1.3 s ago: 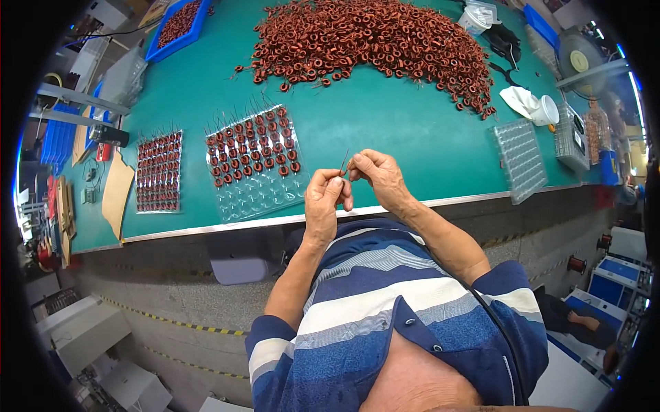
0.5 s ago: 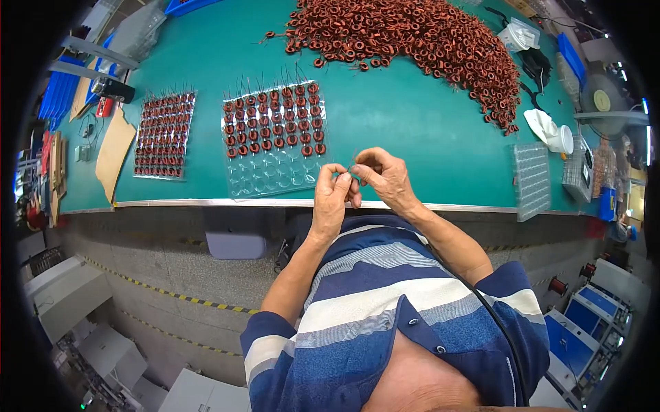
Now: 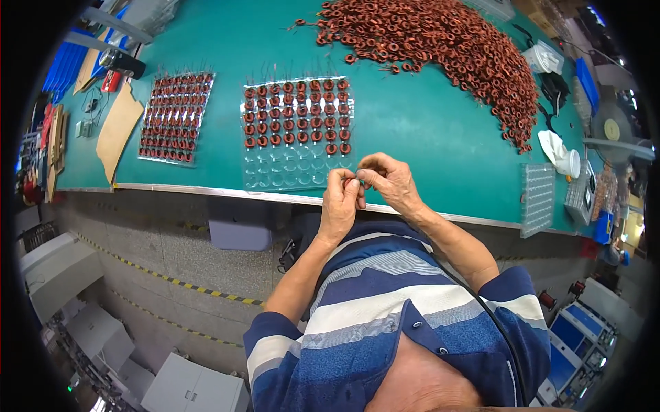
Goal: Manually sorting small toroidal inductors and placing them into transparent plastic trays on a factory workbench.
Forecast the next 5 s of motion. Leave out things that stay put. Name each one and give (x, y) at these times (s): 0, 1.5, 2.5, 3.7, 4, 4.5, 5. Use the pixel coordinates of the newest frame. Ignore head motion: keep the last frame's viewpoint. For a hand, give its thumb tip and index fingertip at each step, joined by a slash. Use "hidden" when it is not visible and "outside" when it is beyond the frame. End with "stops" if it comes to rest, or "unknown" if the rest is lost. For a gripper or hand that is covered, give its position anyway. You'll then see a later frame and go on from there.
copper-wound toroidal inductor: (350, 182) (249, 158) stops
copper-wound toroidal inductor: hidden (356, 53) (417, 113) (427, 138) (431, 145) (426, 145) (413, 159)
left hand: (355, 180)/(353, 176) (288, 228)/(287, 224) (416, 106)/(419, 102) (433, 142)/(430, 134) (441, 146)/(439, 149) (435, 151)/(436, 138) (418, 158)/(417, 157)
right hand: (362, 171)/(361, 165) (357, 67)/(357, 62) (434, 110)/(435, 101) (453, 142)/(450, 145) (455, 141)/(447, 147) (447, 146)/(431, 148) (440, 149)/(428, 155)

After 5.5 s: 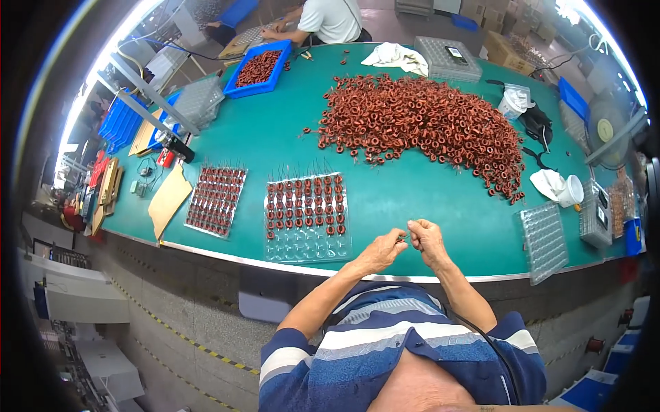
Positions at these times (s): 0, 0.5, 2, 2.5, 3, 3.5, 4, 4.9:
copper-wound toroidal inductor: (399, 239) (394, 235) (399, 236) (392, 244) (401, 236) (408, 234) (413, 235) (407, 232)
left hand: (405, 242)/(404, 231) (390, 229)/(396, 233) (402, 236)/(402, 230) (397, 255)/(395, 239) (404, 239)/(405, 232) (411, 237)/(409, 226) (419, 241)/(416, 226) (412, 235)/(410, 224)
right hand: (410, 222)/(414, 231) (410, 231)/(407, 235) (411, 229)/(409, 240) (405, 236)/(406, 243) (412, 226)/(412, 232) (415, 240)/(418, 241) (430, 235)/(427, 241) (427, 244)/(421, 233)

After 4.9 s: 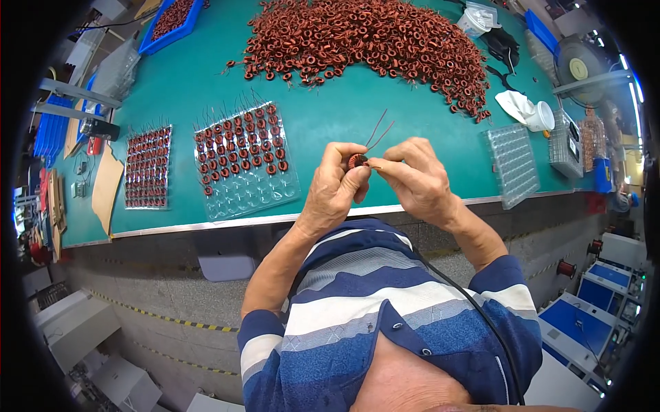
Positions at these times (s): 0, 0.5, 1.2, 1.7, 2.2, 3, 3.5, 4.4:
copper-wound toroidal inductor: (358, 163) (364, 162) (352, 167) (357, 172) (344, 174) (351, 169) (319, 173) (300, 175)
left hand: (366, 166)/(361, 152) (374, 168)/(367, 154) (358, 167)/(363, 155) (355, 167)/(363, 165) (353, 173)/(344, 160) (354, 174)/(348, 163) (329, 172)/(321, 166) (310, 175)/(304, 167)
right hand: (386, 175)/(377, 162) (375, 158)/(381, 148) (366, 152)/(365, 139) (370, 167)/(368, 157) (366, 160)/(371, 159) (359, 161)/(366, 159) (362, 207)/(362, 201) (376, 244)/(367, 225)

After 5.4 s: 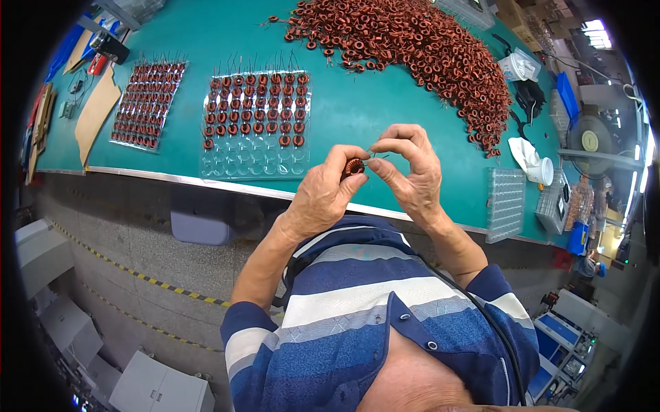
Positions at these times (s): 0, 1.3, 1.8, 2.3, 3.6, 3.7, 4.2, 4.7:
copper-wound toroidal inductor: (355, 167) (365, 178) (370, 184) (356, 182) (311, 174) (308, 174) (248, 163) (215, 141)
left hand: (363, 175)/(359, 156) (376, 182)/(374, 152) (380, 187)/(381, 160) (363, 184)/(365, 166) (321, 177)/(326, 174) (318, 176)/(323, 173) (266, 164)/(266, 162) (222, 143)/(222, 141)
right hand: (369, 163)/(377, 152) (395, 176)/(410, 152) (395, 188)/(398, 173) (381, 178)/(386, 165) (340, 150)/(335, 160) (336, 150)/(332, 160) (329, 144)/(323, 155) (338, 182)/(339, 182)

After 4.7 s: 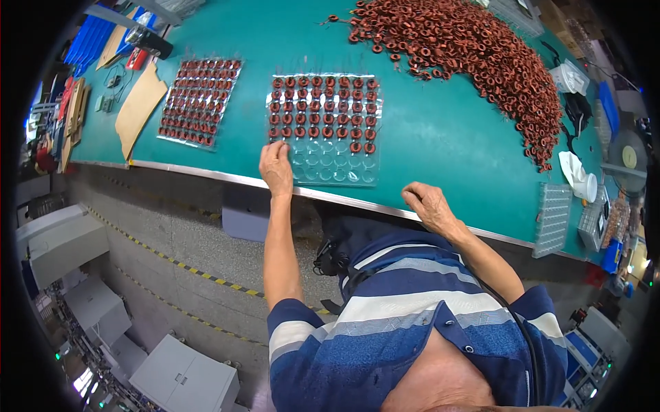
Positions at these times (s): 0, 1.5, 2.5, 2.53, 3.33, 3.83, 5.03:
copper-wound toroidal inductor: hidden (457, 92) (411, 190) (412, 190) (416, 184) (409, 180) (396, 179)
left hand: (284, 146)/(283, 144) (353, 185)/(350, 175) (421, 191)/(414, 175) (423, 192)/(416, 176) (418, 183)/(418, 167) (418, 179)/(419, 179) (403, 180)/(406, 174)
right hand: (406, 193)/(407, 193) (470, 98)/(465, 93) (425, 170)/(416, 175) (425, 170)/(416, 176) (428, 188)/(432, 185) (433, 172)/(428, 176) (425, 167)/(417, 175)

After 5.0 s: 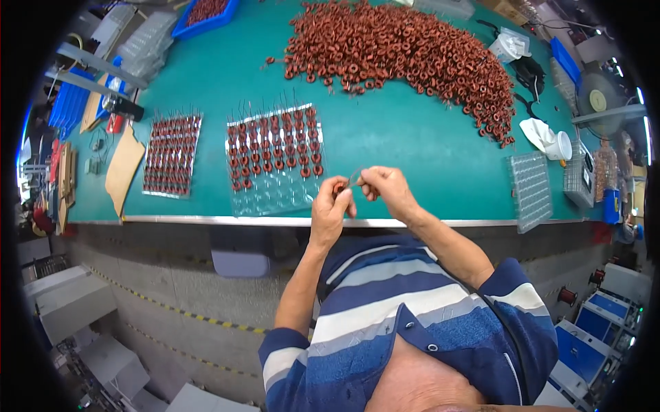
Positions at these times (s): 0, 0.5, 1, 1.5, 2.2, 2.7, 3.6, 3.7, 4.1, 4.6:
copper-wound toroidal inductor: (339, 190) (340, 201) (347, 204) (349, 211) (352, 199) (353, 206) (328, 204) (319, 205) (264, 185) (259, 187)
left hand: (345, 189)/(348, 183) (349, 201)/(353, 195) (352, 203)/(356, 198) (352, 212)/(357, 210) (355, 196)/(357, 194) (358, 215)/(352, 206) (328, 203)/(329, 197) (316, 204)/(317, 199) (266, 218)/(260, 211) (271, 238)/(271, 231)
right hand: (363, 172)/(359, 182) (358, 184)/(360, 192) (360, 195)/(364, 194) (360, 194)/(352, 197) (362, 185)/(362, 197) (360, 196)/(366, 205) (336, 188)/(339, 177) (322, 193)/(324, 184) (263, 179)/(264, 175) (364, 84)/(363, 69)

